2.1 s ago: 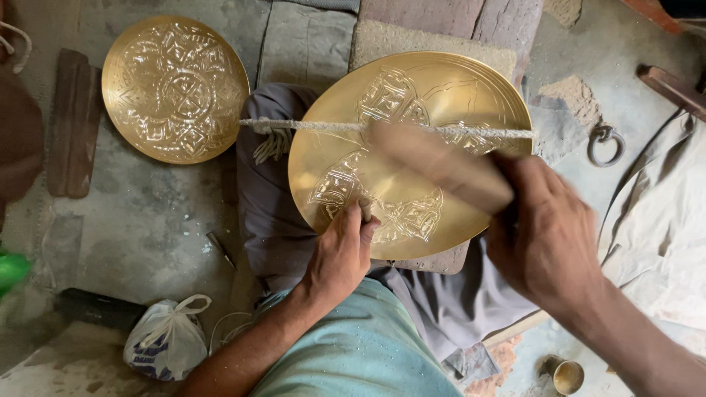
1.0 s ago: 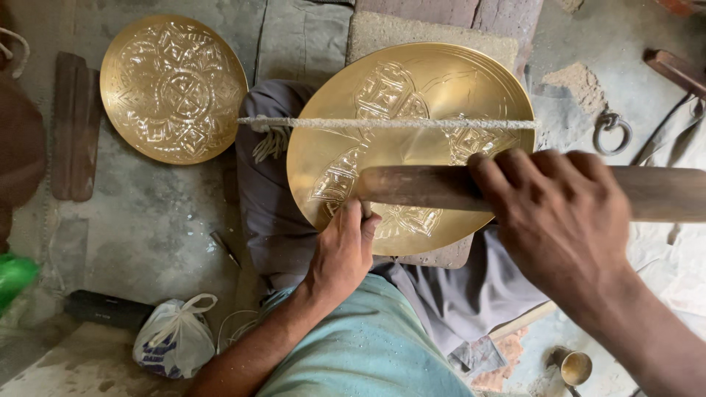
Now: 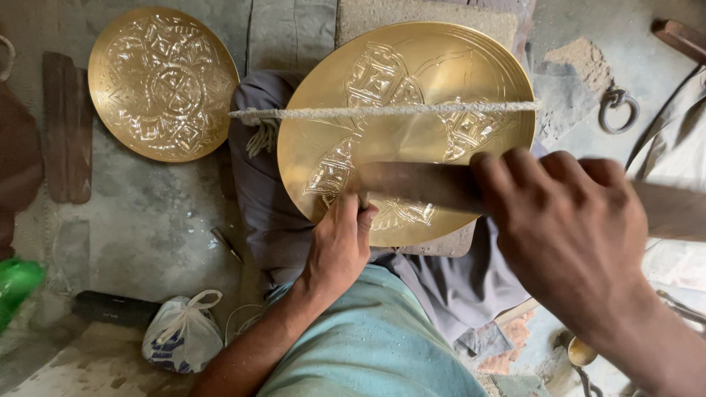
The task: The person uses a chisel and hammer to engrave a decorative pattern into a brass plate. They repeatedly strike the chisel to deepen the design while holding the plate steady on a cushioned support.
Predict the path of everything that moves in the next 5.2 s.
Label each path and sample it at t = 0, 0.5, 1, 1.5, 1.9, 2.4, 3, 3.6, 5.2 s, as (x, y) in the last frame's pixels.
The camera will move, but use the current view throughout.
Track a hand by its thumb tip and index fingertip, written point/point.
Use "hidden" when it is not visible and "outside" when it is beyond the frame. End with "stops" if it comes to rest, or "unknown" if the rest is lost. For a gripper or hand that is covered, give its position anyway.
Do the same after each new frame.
wooden mallet stick: (507, 194) (479, 200) (488, 218) (483, 139) (452, 156) (470, 145) (456, 142) (439, 169) (547, 181)
small metal chisel: (363, 201) (365, 200) (333, 205) (354, 200) (353, 198) (351, 196) (346, 192) (349, 195) hidden
left hand: (374, 209)/(359, 188) (376, 214)/(365, 205) (352, 215)/(337, 199) (369, 213)/(353, 196) (367, 212)/(351, 193) (363, 210)/(347, 188) (359, 207)/(342, 185) (362, 207)/(347, 193) unknown
right hand: (508, 191)/(495, 160) (495, 205)/(495, 172) (531, 230)/(511, 188) (494, 208)/(508, 151) (499, 189)/(484, 137) (496, 186)/(479, 130) (495, 184)/(483, 127) (505, 170)/(477, 133) (496, 214)/(534, 207)

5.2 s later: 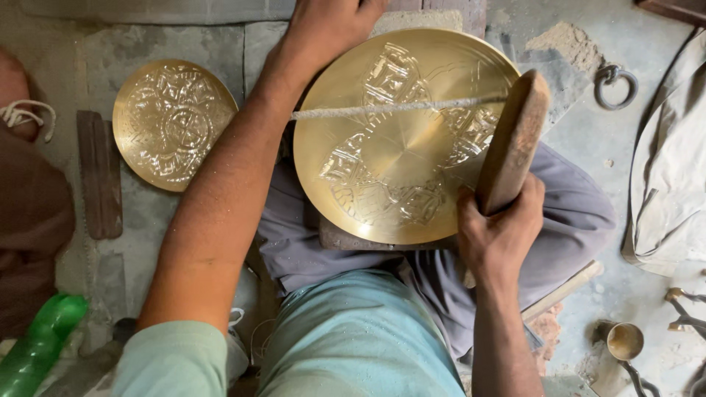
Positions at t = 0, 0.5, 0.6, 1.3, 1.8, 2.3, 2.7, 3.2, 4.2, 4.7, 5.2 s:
wooden mallet stick: (511, 149) (583, 224) (578, 237) (559, 248) (584, 249) (514, 171) (521, 169) (533, 158) (568, 131) (498, 187) (591, 149)
small metal chisel: hidden hidden hidden (362, 198) (402, 197) (407, 196) (408, 194) (410, 192) (409, 190) (405, 189) (403, 186)
right hand: (468, 189)/(504, 177) (531, 228)/(545, 223) (540, 239)/(556, 240) (526, 253)/(545, 250) (548, 251)/(578, 236) (538, 195)/(553, 166) (546, 192)/(537, 156) (543, 183)/(538, 154) (530, 196)/(531, 164) (559, 211)/(551, 178) (532, 206)/(573, 196)

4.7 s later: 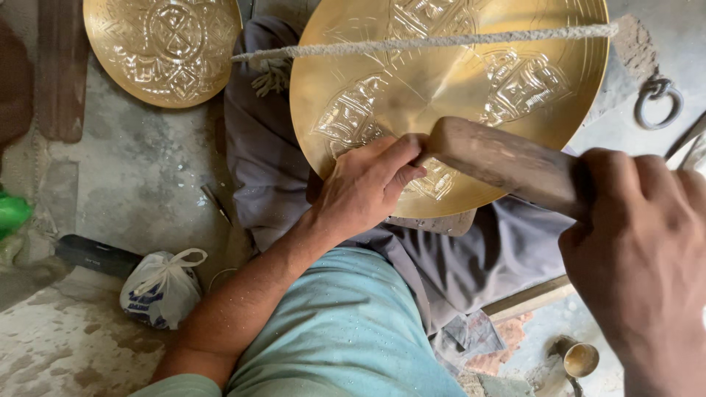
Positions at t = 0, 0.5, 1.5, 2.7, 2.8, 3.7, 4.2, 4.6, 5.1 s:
wooden mallet stick: (529, 171) (660, 148) (558, 101) (514, 119) (536, 115) (477, 120) (566, 126) (645, 152) (539, 145)
small metal chisel: (420, 149) (420, 143) (414, 149) (417, 149) (417, 147) (415, 150) (401, 153) (405, 161) (403, 160)
left hand: (422, 170)/(425, 149) (425, 166)/(422, 142) (419, 166)/(416, 148) (418, 169)/(416, 147) (418, 169)/(417, 146) (415, 170)/(416, 146) (409, 173)/(407, 153) (411, 181)/(407, 161) (410, 179)/(406, 159)
right hand: (595, 214)/(602, 172) (564, 201)/(614, 200) (509, 193)/(552, 168) (498, 193)/(533, 147) (502, 190)/(532, 147) (507, 191)/(534, 151) (506, 210)/(547, 179) (562, 203)/(625, 161) (566, 205)/(583, 153)

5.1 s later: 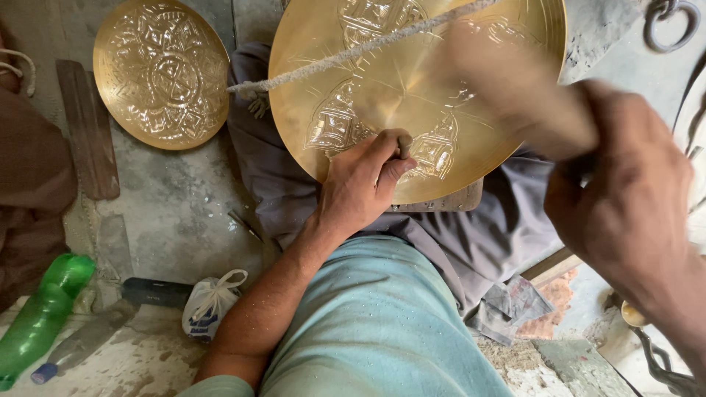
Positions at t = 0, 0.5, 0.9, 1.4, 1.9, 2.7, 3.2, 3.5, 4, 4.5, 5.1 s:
wooden mallet stick: (529, 99) (504, 122) (591, 76) (589, 81) (561, 83) (500, 130) (510, 153) (537, 110) (508, 109) (589, 67) (485, 124)
right hand: (570, 151)/(574, 97) (568, 148)/(574, 80) (569, 144)/(572, 83) (568, 135)/(583, 92) (564, 130)/(588, 82) (570, 144)/(570, 109) (577, 177)/(572, 129) (566, 144)/(579, 101) (548, 134)/(562, 90) (546, 133)/(556, 90) (559, 131)/(555, 88)

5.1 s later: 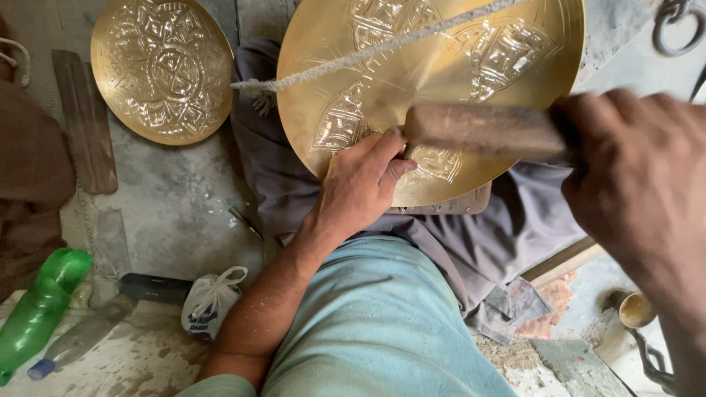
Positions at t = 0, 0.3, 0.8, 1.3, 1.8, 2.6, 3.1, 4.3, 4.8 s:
wooden mallet stick: (502, 132) (525, 106) (600, 84) (507, 141) (605, 167) (613, 219) (607, 240) (628, 147) (590, 99)
small metal chisel: (406, 146) (412, 139) (415, 138) (410, 144) (409, 132) (228, 201) (202, 241) (419, 109) (415, 109)
left hand: (415, 162)/(408, 138) (414, 161)/(413, 133) (413, 162)/(415, 131) (413, 161)/(415, 131) (405, 158)/(398, 123) (237, 199)/(229, 187) (212, 232)/(211, 226) (421, 134)/(420, 105) (417, 131)/(416, 106)
right hand: (580, 142)/(578, 98) (567, 150)/(575, 96) (569, 153)/(574, 117) (568, 165)/(570, 137) (555, 207)/(584, 182) (564, 235)/(575, 210) (560, 243)/(576, 219) (591, 199)/(634, 171) (601, 138)/(627, 73)

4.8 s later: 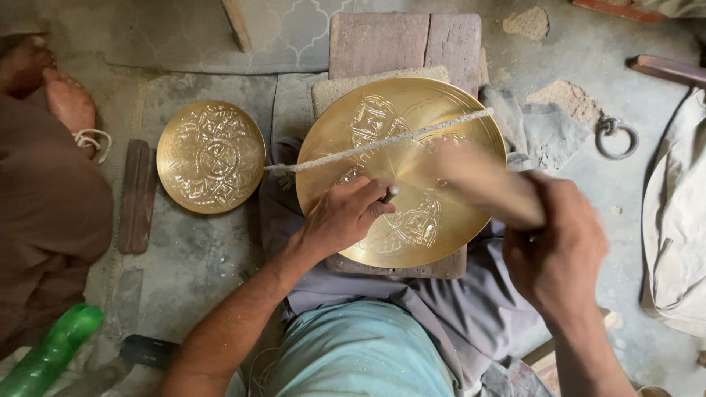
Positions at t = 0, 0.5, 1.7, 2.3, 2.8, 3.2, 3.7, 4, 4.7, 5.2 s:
wooden mallet stick: (502, 190) (521, 183) (501, 155) (500, 170) (489, 207) (517, 176) (527, 176) (486, 193) (478, 207) (500, 194)
small metal chisel: (389, 193) (388, 195) (372, 203) (392, 200) (390, 208) (391, 204) (391, 204) (391, 204) (391, 212) (393, 211)
left hand: (392, 209)/(390, 191) (388, 211)/(391, 188) (386, 213)/(376, 201) (401, 212)/(394, 197) (401, 215)/(394, 201) (400, 216)/(394, 202) (400, 216)/(395, 200) (399, 217)/(396, 201) (399, 218)/(397, 199) (399, 220)/(397, 205)
right hand: (516, 217)/(519, 175) (505, 220)/(512, 188) (499, 193)/(518, 181) (516, 219)/(537, 173) (526, 212)/(516, 185) (516, 209)/(519, 186) (516, 217)/(517, 185) (516, 210)/(514, 192) (511, 210)/(513, 188) (512, 219)/(521, 205)

